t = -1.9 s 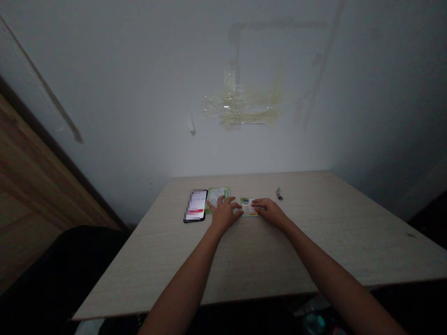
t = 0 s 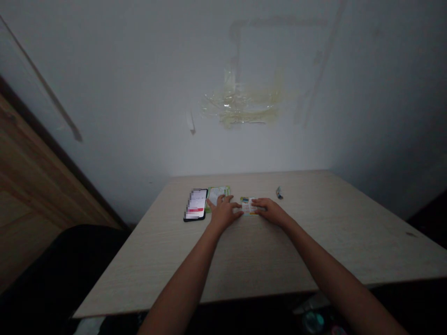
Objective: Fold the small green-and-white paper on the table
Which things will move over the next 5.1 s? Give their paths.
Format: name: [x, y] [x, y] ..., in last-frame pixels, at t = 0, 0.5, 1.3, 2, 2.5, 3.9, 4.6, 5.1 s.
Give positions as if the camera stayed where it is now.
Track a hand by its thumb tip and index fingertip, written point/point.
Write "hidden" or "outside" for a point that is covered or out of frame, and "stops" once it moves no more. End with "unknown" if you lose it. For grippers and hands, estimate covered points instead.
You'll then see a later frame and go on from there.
right hand: [256, 212]/[251, 204] [256, 212]/[252, 204] [259, 212]/[252, 204] [259, 215]/[253, 204] [258, 209]/[256, 208] [257, 202]/[254, 197] [257, 202]/[254, 198] [258, 210]/[256, 207]

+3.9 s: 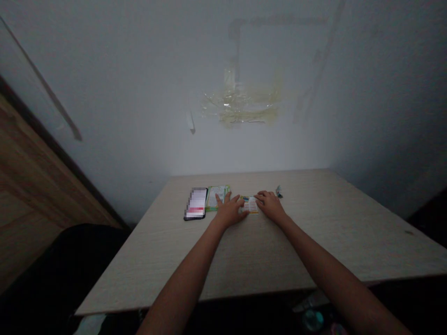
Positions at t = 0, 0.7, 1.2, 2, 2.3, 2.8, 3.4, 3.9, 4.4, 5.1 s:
right hand: [257, 201]/[254, 196] [257, 201]/[254, 196] [258, 208]/[256, 206] [257, 199]/[255, 198] [257, 200]/[254, 196] [256, 202]/[256, 198] [259, 211]/[256, 201] [260, 214]/[257, 202] [260, 207]/[258, 207] [258, 200]/[255, 197]

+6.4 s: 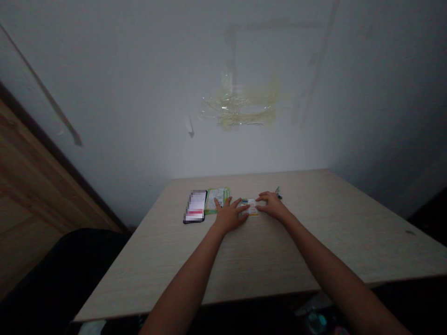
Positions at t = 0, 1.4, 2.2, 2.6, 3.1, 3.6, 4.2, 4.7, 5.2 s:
right hand: [257, 207]/[256, 201] [260, 209]/[257, 209] [257, 201]/[254, 200] [257, 203]/[254, 198] [256, 203]/[255, 200] [257, 207]/[255, 200] [259, 215]/[255, 202] [260, 217]/[255, 203] [260, 209]/[258, 210]

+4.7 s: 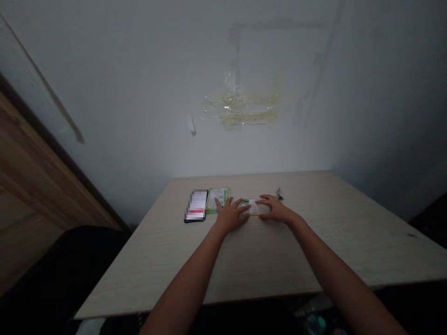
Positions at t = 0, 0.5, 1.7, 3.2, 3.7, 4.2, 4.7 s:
right hand: [261, 218]/[256, 203] [261, 210]/[259, 210] [259, 204]/[255, 199] [260, 217]/[257, 203] [261, 211]/[259, 211] [260, 205]/[258, 205] [259, 202]/[255, 198]

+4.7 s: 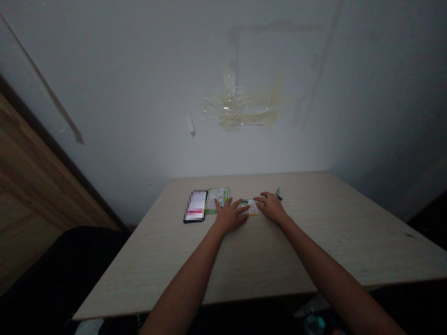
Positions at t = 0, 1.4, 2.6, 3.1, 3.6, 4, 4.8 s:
right hand: [258, 203]/[254, 198] [259, 218]/[255, 203] [253, 215]/[252, 213] [253, 212]/[252, 213] [253, 212]/[252, 213] [253, 211]/[253, 213] [258, 209]/[253, 191]

